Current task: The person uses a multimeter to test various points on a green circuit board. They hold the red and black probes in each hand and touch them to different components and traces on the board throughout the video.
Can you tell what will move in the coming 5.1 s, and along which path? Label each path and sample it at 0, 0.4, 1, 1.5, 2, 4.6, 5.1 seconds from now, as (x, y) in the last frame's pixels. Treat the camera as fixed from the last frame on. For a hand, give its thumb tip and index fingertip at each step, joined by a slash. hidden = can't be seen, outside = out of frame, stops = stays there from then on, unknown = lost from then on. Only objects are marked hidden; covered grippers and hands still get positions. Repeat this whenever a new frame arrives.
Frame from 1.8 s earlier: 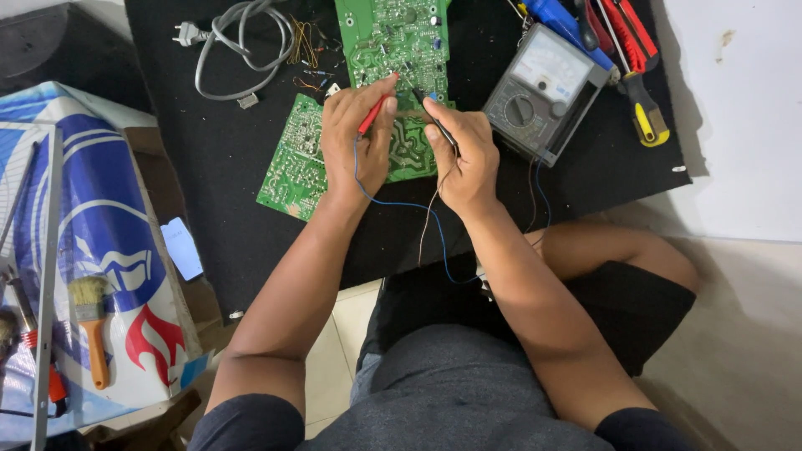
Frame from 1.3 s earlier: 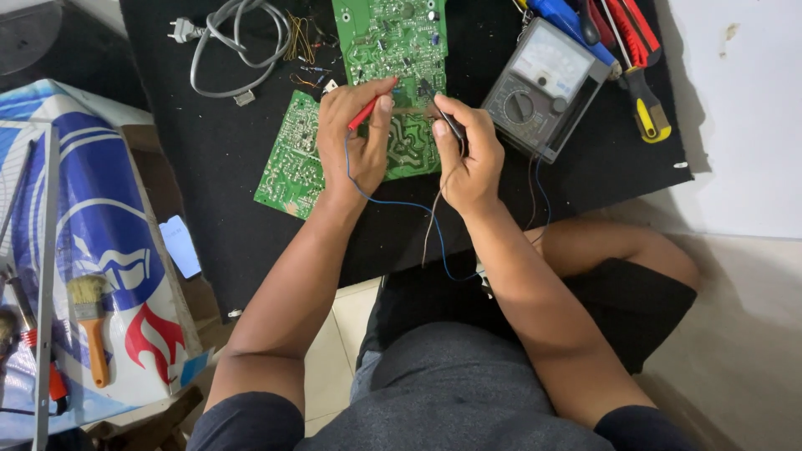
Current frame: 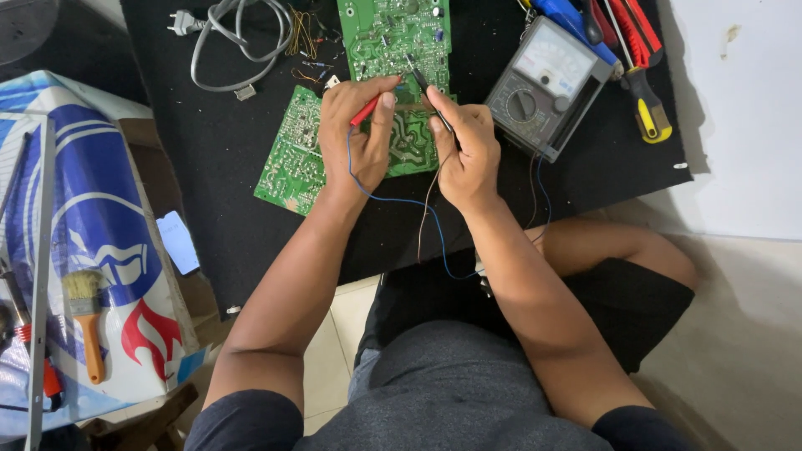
red multimeter probe: (375, 101) (376, 101) (381, 100) (381, 101) (375, 104) (392, 106) (394, 106)
black multimeter probe: (435, 103) (436, 103) (441, 104) (440, 107) (466, 126) (486, 119) (481, 120)
left hand: (389, 96)/(399, 83) (390, 98)/(399, 81) (395, 91)/(404, 77) (394, 92)/(405, 80) (389, 104)/(399, 85) (402, 100)/(417, 99) (409, 104)/(415, 96)
right hand: (435, 124)/(434, 94) (435, 124)/(434, 94) (437, 118)/(438, 88) (436, 121)/(440, 90) (455, 127)/(463, 120) (475, 116)/(475, 108) (470, 114)/(468, 104)

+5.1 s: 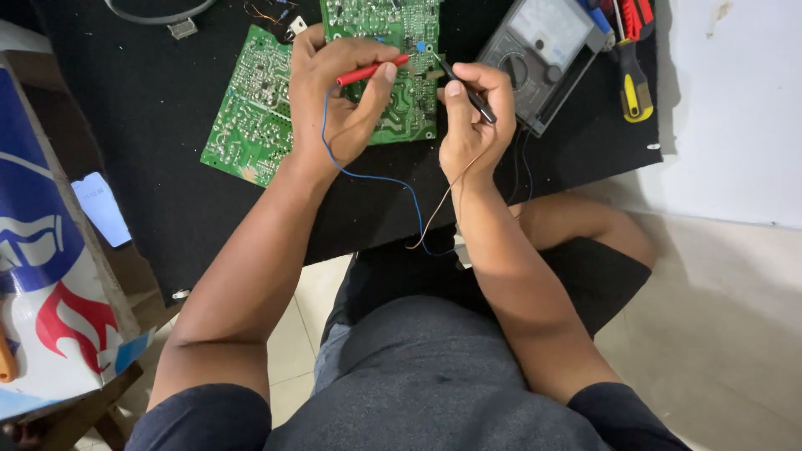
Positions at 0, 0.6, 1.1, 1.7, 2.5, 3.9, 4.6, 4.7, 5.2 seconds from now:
right hand: (457, 85)/(455, 73) (455, 83)/(449, 71) (459, 85)/(451, 77) (455, 85)/(448, 77) (456, 85)/(447, 77) (445, 91)/(444, 82) (442, 89)/(442, 81) (445, 90)/(445, 81) (451, 88)/(447, 82)

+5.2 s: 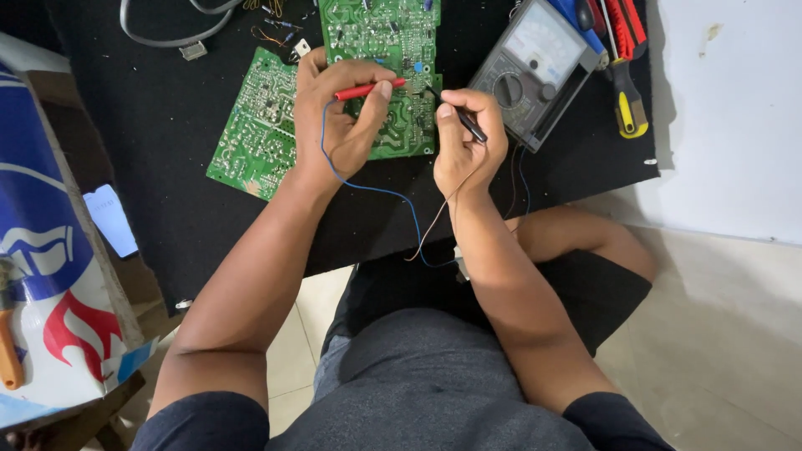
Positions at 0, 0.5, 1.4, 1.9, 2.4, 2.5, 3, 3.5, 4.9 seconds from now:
red multimeter probe: (370, 89) (371, 88) (370, 89) (371, 88) (371, 88) (371, 90) (370, 88) (366, 86) (354, 80)
left hand: (387, 84)/(394, 82) (389, 83)/(395, 79) (388, 84)/(395, 81) (390, 84)/(396, 85) (390, 84)/(396, 82) (389, 83)/(395, 82) (390, 84)/(396, 80) (384, 82)/(389, 77) (367, 73)/(374, 73)

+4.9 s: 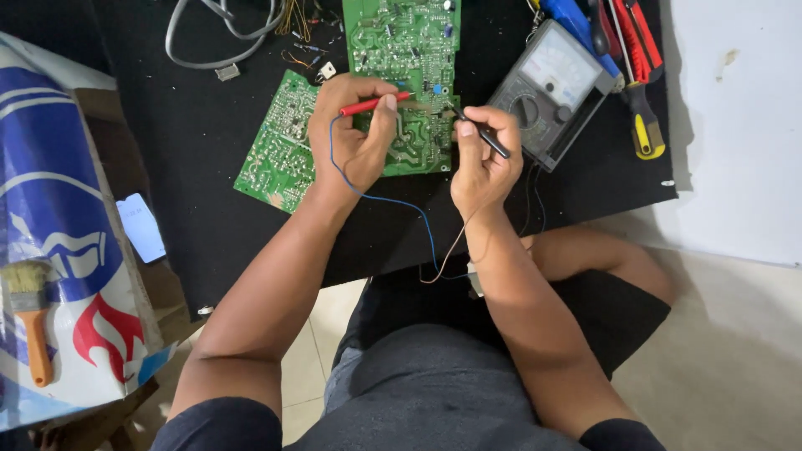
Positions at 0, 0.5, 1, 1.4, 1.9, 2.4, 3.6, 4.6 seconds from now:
red multimeter probe: (376, 103) (375, 103) (393, 116) (395, 117) (391, 113) (390, 116) (390, 108) (392, 108)
black multimeter probe: (482, 133) (487, 132) (487, 157) (480, 162) (476, 160) (473, 156) (469, 141) (468, 140)
left hand: (388, 97)/(394, 97) (390, 100)/(398, 98) (412, 112)/(419, 111) (416, 115)/(421, 114) (410, 109)/(414, 107) (409, 108)/(414, 107) (408, 103)/(413, 103) (409, 102)/(415, 105)
right hand: (467, 125)/(467, 116) (479, 129)/(479, 115) (472, 151)/(473, 142) (469, 159)/(467, 147) (465, 159)/(465, 145) (466, 156)/(464, 140) (462, 146)/(459, 127) (462, 145)/(455, 129)

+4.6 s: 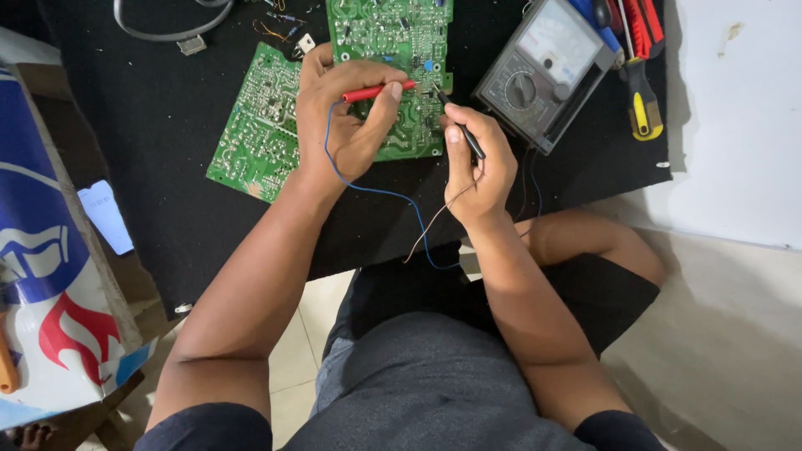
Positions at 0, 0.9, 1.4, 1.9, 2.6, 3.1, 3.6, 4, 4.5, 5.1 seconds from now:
red multimeter probe: (380, 90) (379, 91) (377, 91) (377, 91) (378, 90) (377, 93) (379, 93) (378, 91) (368, 84) (336, 67)
left hand: (398, 83)/(405, 87) (399, 84)/(405, 85) (398, 85)/(403, 86) (399, 86)/(403, 87) (398, 87)/(402, 85) (396, 87)/(401, 90) (398, 88)/(403, 89) (400, 87)/(405, 87) (387, 80)/(393, 74) (348, 58)/(360, 53)

